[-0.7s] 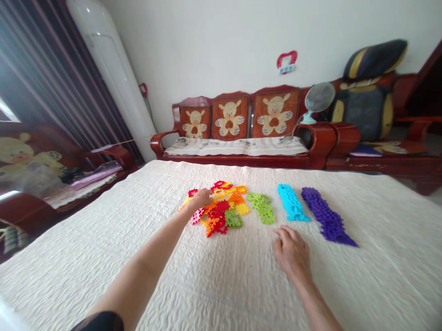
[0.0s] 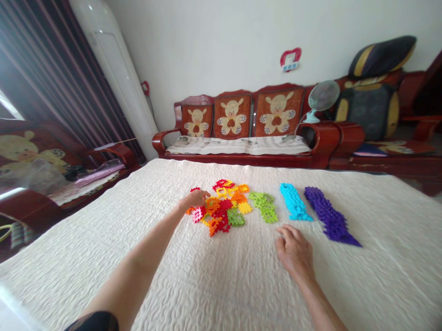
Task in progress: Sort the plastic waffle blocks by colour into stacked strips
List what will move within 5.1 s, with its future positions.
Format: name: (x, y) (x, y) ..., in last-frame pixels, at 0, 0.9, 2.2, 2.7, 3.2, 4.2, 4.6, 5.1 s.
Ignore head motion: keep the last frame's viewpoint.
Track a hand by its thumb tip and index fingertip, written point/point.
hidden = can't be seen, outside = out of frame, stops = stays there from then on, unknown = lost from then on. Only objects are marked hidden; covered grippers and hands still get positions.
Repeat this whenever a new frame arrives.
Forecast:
green grid waffle block: (235, 217) (235, 217) (235, 217) (235, 217) (235, 217) (237, 215) (255, 210) (253, 212)
left hand: (204, 202)/(209, 197) (246, 194)/(247, 189) (198, 198)/(196, 198) unknown

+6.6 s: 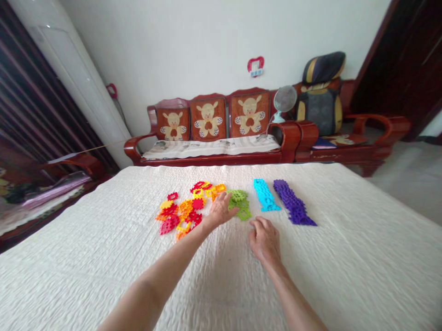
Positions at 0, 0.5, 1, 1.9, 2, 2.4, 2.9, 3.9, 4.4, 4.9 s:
orange frame waffle block: (221, 188) (221, 188) (221, 188) (221, 188) (221, 188) (221, 188) (221, 188) (222, 188) (214, 189) (205, 189)
left hand: (236, 208)/(232, 193) (245, 211)/(243, 196) (240, 198)/(236, 185) (227, 208)/(227, 196) (230, 208)/(229, 196) (229, 205)/(226, 189) (229, 210)/(223, 191) (223, 193)/(228, 184) (207, 195)/(212, 189) (230, 192)/(228, 186)

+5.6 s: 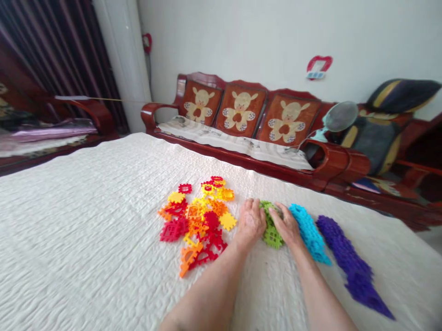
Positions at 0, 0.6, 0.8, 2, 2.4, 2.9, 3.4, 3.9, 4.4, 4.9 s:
bunch of green waffle blocks: (271, 225) (267, 229) (268, 228) (260, 236) (260, 243) stops
green lattice waffle block: hidden hidden hidden hidden (260, 229) (263, 230) (278, 212) (269, 215) (269, 212) (269, 211)
left hand: (261, 209)/(261, 200) (258, 204)/(259, 205) (256, 202)/(256, 201) (260, 204)/(261, 210) (261, 205)/(261, 213) (259, 216)/(264, 214) (258, 217)/(264, 212) (259, 211)/(260, 208) (252, 200)/(254, 198) (252, 201)/(254, 199)
right hand: (271, 207)/(273, 203) (270, 212)/(268, 207) (270, 212)/(268, 205) (271, 210)/(263, 209) (267, 226)/(261, 213) (263, 240)/(259, 220) (281, 222)/(274, 203) (269, 220)/(271, 207) (271, 218)/(269, 203) (269, 217)/(273, 206)

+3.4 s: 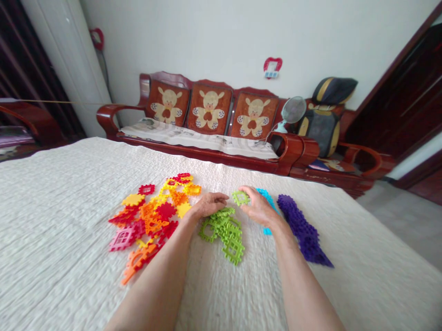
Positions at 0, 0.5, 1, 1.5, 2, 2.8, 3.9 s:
left hand: (224, 206)/(230, 201) (224, 200)/(227, 197) (217, 191)/(220, 189) stops

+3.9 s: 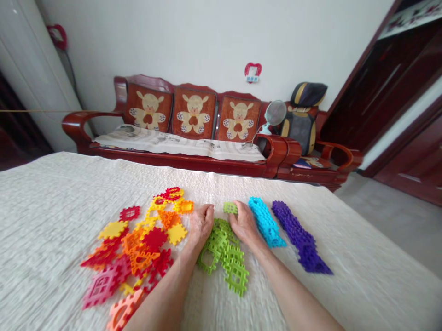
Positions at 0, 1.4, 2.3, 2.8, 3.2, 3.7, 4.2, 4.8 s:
green square waffle block: hidden hidden (231, 220) (232, 221) (231, 200) stops
left hand: (211, 207)/(215, 206) (206, 203)/(209, 203) (207, 204)/(211, 204) (208, 204)/(211, 204) (208, 204)/(212, 206) (207, 204)/(211, 204) (199, 203)/(202, 200) (192, 204)/(196, 202)
right hand: (233, 213)/(232, 202) (229, 206)/(224, 201) (236, 216)/(230, 206) (230, 227)/(231, 213) (235, 205)/(228, 193) (232, 208)/(225, 195) (228, 234)/(211, 218) (223, 232)/(211, 219)

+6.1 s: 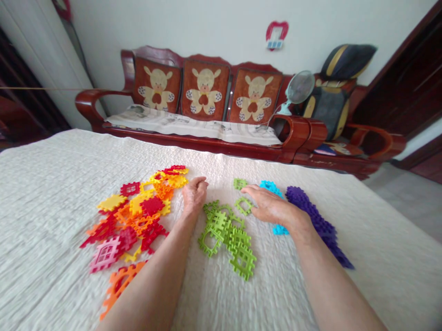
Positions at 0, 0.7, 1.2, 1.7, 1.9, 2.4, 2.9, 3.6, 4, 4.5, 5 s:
green square waffle block: (244, 206) (240, 184) (237, 182) (233, 183) (233, 183) (233, 183) (233, 183) (233, 183) hidden hidden hidden
green square waffle block: (211, 208) (211, 208) (211, 208) (211, 208) (211, 209) (227, 197) (235, 202) (234, 205) (240, 182) stops
left hand: (202, 184)/(206, 179) (204, 184)/(208, 179) (203, 184)/(208, 180) (194, 180)/(197, 175) stops
right hand: (256, 208)/(240, 194) (245, 192)/(240, 180) (240, 188)/(236, 174) (225, 204)/(213, 196) (223, 208)/(203, 205) (238, 195)/(227, 195) (241, 189)/(229, 189) (242, 209)/(241, 207) (247, 181)/(238, 173) (247, 182)/(240, 174) (224, 200)/(222, 193)

